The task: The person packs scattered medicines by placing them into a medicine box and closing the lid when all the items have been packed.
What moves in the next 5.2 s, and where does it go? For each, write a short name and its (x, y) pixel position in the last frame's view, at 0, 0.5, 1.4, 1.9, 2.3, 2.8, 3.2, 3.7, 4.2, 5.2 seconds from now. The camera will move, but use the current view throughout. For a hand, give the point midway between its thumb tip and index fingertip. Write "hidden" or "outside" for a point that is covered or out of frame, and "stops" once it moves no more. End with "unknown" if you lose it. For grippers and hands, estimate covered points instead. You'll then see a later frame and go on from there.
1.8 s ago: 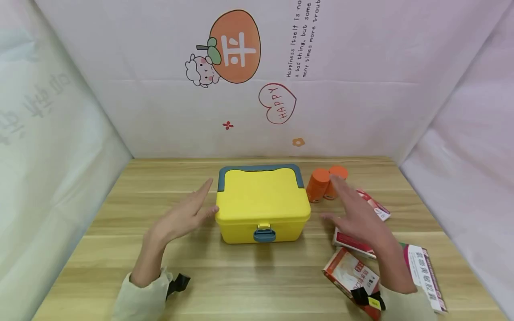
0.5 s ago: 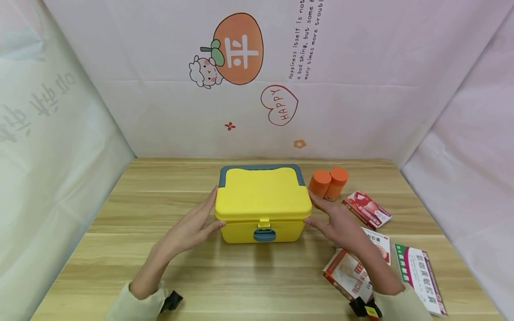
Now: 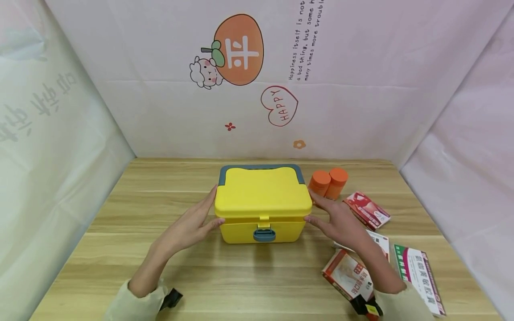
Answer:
yellow medicine box lid: (263, 190) (263, 189) (264, 186) (264, 184) (264, 182) (263, 180) (263, 177) (264, 174) (264, 171) (265, 163)
right hand: (310, 203) (311, 202) (313, 198) (313, 193) (313, 191) (314, 188) (314, 185) (315, 181) (316, 176) (315, 167)

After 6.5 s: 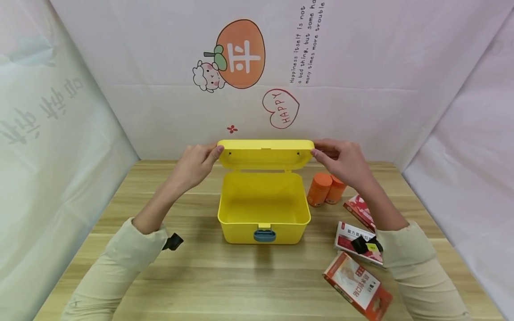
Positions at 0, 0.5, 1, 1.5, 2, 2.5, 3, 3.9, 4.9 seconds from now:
yellow medicine box lid: (266, 154) (266, 151) (265, 149) (265, 147) (265, 145) (265, 143) (264, 142) (263, 142) (262, 156)
left hand: (230, 149) (229, 138) (229, 133) (228, 127) (227, 124) (228, 121) (229, 119) (235, 125) (233, 153)
right hand: (315, 149) (315, 141) (314, 137) (312, 130) (311, 125) (309, 121) (307, 117) (300, 121) (295, 150)

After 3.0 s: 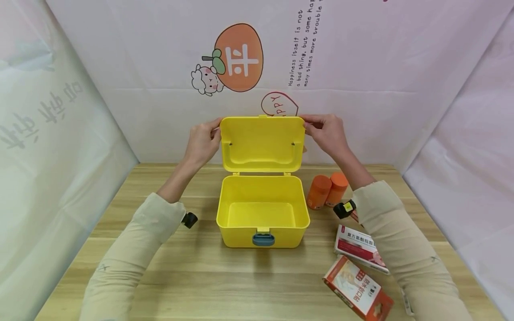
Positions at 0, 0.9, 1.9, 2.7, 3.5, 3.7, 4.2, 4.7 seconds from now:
yellow medicine box lid: (263, 144) (262, 145) (261, 159) stops
left hand: (227, 122) (233, 127) (232, 156) (232, 154) (229, 180) (230, 189) (228, 197) (230, 200)
right hand: (306, 120) (299, 124) (294, 152) (297, 151) (319, 177) (325, 203) (334, 246) (351, 265)

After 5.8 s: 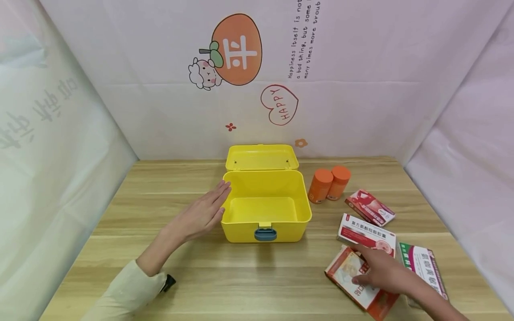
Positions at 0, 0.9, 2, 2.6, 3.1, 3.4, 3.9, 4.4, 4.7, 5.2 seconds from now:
orange and white bandage box: (361, 283) (365, 274) (354, 252) (343, 241) (333, 232) (325, 226) (310, 219) (294, 209) (286, 205) (275, 196)
right hand: (354, 263) (369, 253) (357, 232) (346, 223) (336, 215) (327, 210) (311, 204) (296, 194) (288, 189) (277, 182)

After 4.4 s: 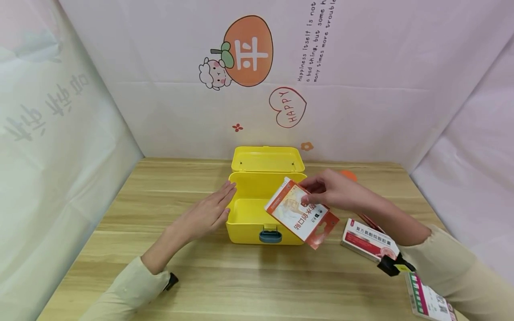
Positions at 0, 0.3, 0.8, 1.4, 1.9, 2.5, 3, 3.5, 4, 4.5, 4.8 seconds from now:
orange and white bandage box: (301, 212) (294, 207) (282, 198) (273, 191) (269, 195) (264, 202) (260, 205) (262, 208) (259, 209) (254, 212) (253, 214)
right hand: (303, 197) (295, 192) (284, 184) (273, 178) (267, 182) (261, 190) (255, 195) (258, 199) (255, 202) (249, 206) (250, 211)

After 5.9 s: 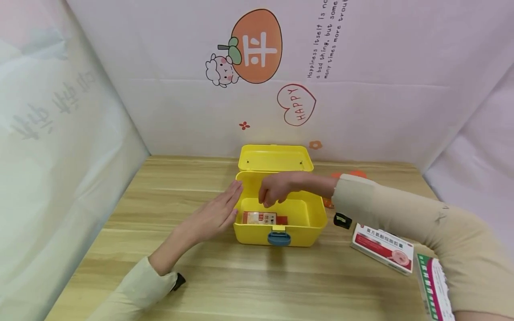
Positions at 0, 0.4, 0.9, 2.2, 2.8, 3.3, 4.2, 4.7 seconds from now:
right hand: (267, 205) (280, 204) (294, 209) (348, 222) (364, 228) (369, 232) (373, 234) (372, 235)

